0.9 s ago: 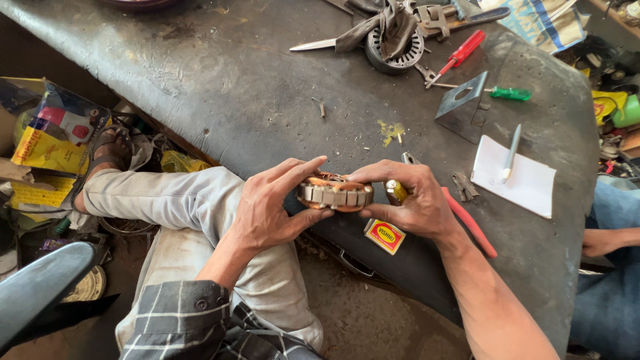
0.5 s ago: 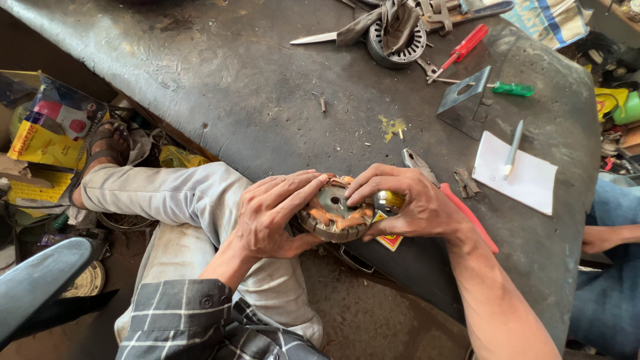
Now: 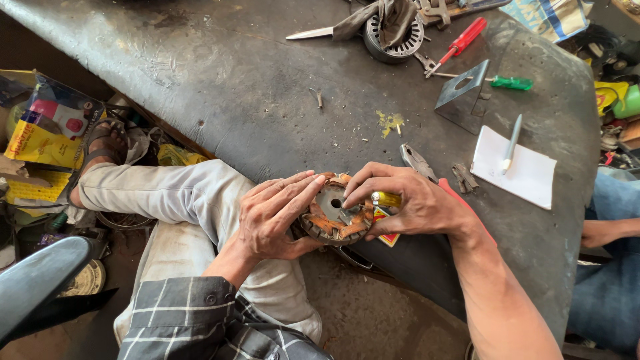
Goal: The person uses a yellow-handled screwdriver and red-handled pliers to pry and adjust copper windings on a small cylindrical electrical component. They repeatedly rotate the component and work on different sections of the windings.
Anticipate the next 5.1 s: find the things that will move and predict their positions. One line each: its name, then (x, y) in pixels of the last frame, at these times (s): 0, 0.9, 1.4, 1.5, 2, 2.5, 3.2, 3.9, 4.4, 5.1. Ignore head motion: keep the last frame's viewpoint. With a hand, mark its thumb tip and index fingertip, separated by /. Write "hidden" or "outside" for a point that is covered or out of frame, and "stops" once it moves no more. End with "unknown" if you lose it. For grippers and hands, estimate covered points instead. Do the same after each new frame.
copper-wound motor stator: (336, 209) (334, 208) (335, 208) (335, 208) (336, 208) (336, 206) (337, 200) (339, 209) (341, 208) (341, 188)
yellow-handled screwdriver: (384, 200) (381, 227) (392, 210) (403, 205) (400, 172) (402, 172) (408, 202) (378, 193) (381, 191) (410, 167)
left hand: (324, 232)/(320, 176) (329, 235)/(321, 175) (328, 234)/(321, 175) (325, 236)/(321, 175) (327, 236)/(320, 175) (331, 228)/(314, 164) (337, 220)/(313, 151) (335, 234)/(306, 168) (341, 238)/(310, 170) (344, 230)/(306, 157)
right hand: (370, 240)/(346, 206) (346, 248)/(340, 230) (360, 227)/(361, 213) (364, 221)/(364, 211) (364, 177)/(365, 162) (366, 176)/(365, 165) (360, 209)/(362, 192) (364, 251)/(341, 168) (377, 230)/(342, 168) (386, 180)/(380, 145)

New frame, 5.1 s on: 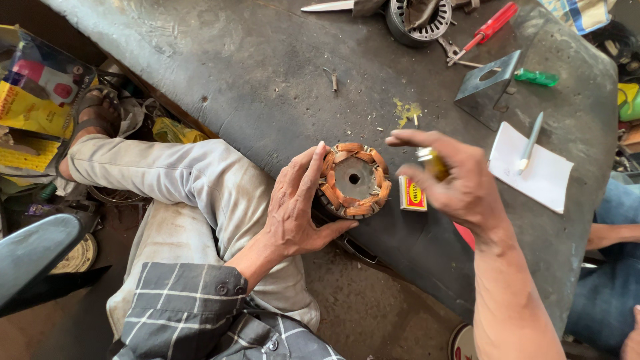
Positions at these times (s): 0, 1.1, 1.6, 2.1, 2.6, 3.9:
yellow-handled screwdriver: (432, 164) (416, 189) (418, 196) (425, 204) (439, 175) (395, 148)
left hand: (352, 225)/(320, 146) (350, 201)/(358, 133) (345, 203)/(367, 144) (349, 202)/(362, 139) (352, 205)/(386, 155) (346, 214)/(367, 142)
right hand: (402, 176)/(400, 138) (395, 214)/(398, 195) (388, 220)/(397, 204) (390, 217)/(390, 208) (407, 188)/(412, 176) (360, 212)/(366, 198)

